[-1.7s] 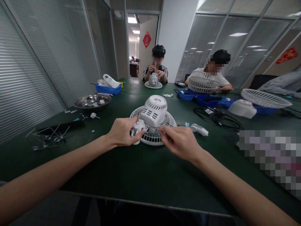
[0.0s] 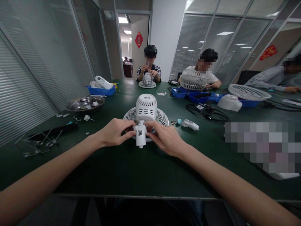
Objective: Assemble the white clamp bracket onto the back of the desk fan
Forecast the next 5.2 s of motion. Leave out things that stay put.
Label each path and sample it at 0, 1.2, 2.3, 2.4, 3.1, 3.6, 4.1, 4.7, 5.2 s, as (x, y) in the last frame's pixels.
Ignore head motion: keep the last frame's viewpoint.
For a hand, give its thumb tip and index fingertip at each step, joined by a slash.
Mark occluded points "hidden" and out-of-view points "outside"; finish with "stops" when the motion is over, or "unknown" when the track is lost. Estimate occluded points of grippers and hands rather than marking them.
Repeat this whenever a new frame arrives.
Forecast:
white clamp bracket with knob: (141, 134) (138, 130) (133, 128) (133, 127) (138, 124) (141, 129) (138, 129) (141, 128) (141, 128)
left hand: (136, 132)/(136, 131) (132, 130)/(133, 126) (132, 116)/(129, 134) (132, 116)/(129, 133) (135, 120)/(135, 128) (138, 125)/(137, 139) (136, 120)/(138, 137) (143, 137)/(141, 133) (143, 138)/(140, 125)
right hand: (148, 135)/(145, 125) (151, 136)/(143, 123) (151, 137)/(141, 125) (150, 138)/(141, 124) (148, 140)/(143, 121) stops

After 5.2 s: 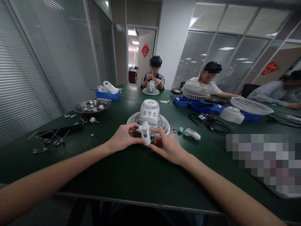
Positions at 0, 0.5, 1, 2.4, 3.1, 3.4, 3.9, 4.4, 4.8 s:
white clamp bracket with knob: (145, 133) (147, 133) (146, 134) (144, 130) (139, 127) (134, 123) (127, 117) (127, 118) (129, 118)
left hand: (146, 143)/(144, 130) (148, 142)/(143, 127) (146, 142)/(140, 128) (146, 139)/(141, 131) (140, 133)/(138, 120) (136, 122)/(134, 117) (128, 116)/(128, 111) (129, 116)/(127, 114) (129, 118)/(129, 113)
right hand: (150, 147)/(149, 132) (151, 147)/(151, 132) (151, 147)/(150, 132) (148, 142)/(150, 128) (151, 145)/(145, 126) (149, 147)/(142, 134) (149, 147)/(143, 144) stops

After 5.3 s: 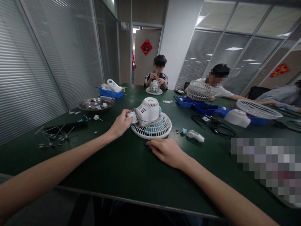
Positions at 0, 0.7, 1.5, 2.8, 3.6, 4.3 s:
white clamp bracket with knob: (132, 117) (143, 130) (147, 130) (146, 131) (143, 132) (142, 130)
left hand: (133, 118)/(132, 114) (143, 125)/(144, 127) (144, 131)/(144, 121) (144, 126)/(146, 135) (143, 123)/(141, 134) (141, 128)/(141, 121)
right hand: (152, 148)/(146, 145) (152, 147)/(150, 125) (152, 144)/(153, 123) (153, 144)/(152, 128) (153, 145)/(150, 128) (153, 145)/(149, 127)

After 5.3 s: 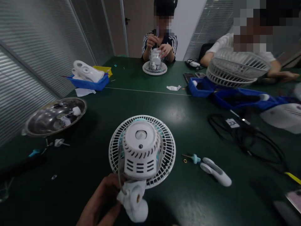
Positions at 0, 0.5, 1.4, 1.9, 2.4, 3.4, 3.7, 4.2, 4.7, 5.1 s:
white desk fan head: (142, 149) (146, 147) (147, 129) (149, 126) (148, 118) (147, 118) (145, 118) (144, 119) (145, 118) (147, 118)
white clamp bracket with knob: (134, 200) (141, 197) (137, 160) (139, 153) (141, 141) (136, 142) (134, 141) (116, 129) (116, 131) (132, 140)

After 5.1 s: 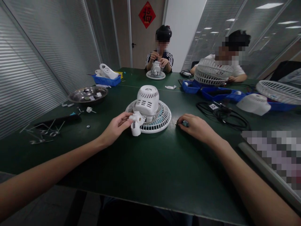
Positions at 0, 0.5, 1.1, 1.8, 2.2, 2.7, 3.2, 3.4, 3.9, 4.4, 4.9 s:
white clamp bracket with knob: (136, 123) (145, 125) (142, 125) (153, 128) (153, 128) (151, 134) stops
teal knob screw: (185, 124) (182, 125) (176, 125) (174, 118) stops
left hand: (134, 121)/(136, 117) (139, 133)/(141, 119) (135, 119)/(138, 126) (148, 123)/(150, 136) (146, 120)/(147, 138) (146, 125)/(143, 146) (144, 125)/(141, 143) (143, 123)/(143, 143) (148, 136)/(150, 137) (146, 131)/(145, 138) (146, 128)/(143, 137)
right hand: (180, 125)/(178, 124) (178, 128)/(176, 126) (171, 123)/(172, 124) (144, 131)/(146, 146) (145, 127)/(148, 145) (144, 133)/(144, 149) (156, 125)/(150, 147) (156, 124)/(151, 147) (157, 124)/(151, 148) (156, 123)/(151, 148) (159, 122)/(150, 148)

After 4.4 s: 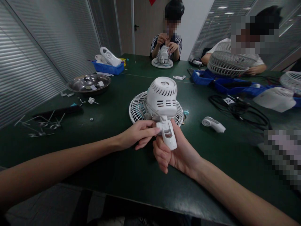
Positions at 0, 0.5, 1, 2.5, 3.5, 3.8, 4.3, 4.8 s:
white clamp bracket with knob: (167, 133) (168, 133) (165, 131) (157, 128) stops
left hand: (160, 129)/(158, 136) (160, 126)/(156, 136) (160, 130)/(154, 131) (146, 121)/(154, 129) (148, 117)/(151, 133) (150, 119)/(149, 128) (153, 128)/(152, 119) (151, 134)/(151, 119)
right hand: (171, 119)/(168, 150) (175, 118)/(168, 151) (170, 118)/(165, 149) (163, 146)/(166, 117) (158, 147)/(161, 125) (159, 146)/(163, 124) (161, 146)/(166, 118) (159, 146)/(163, 116)

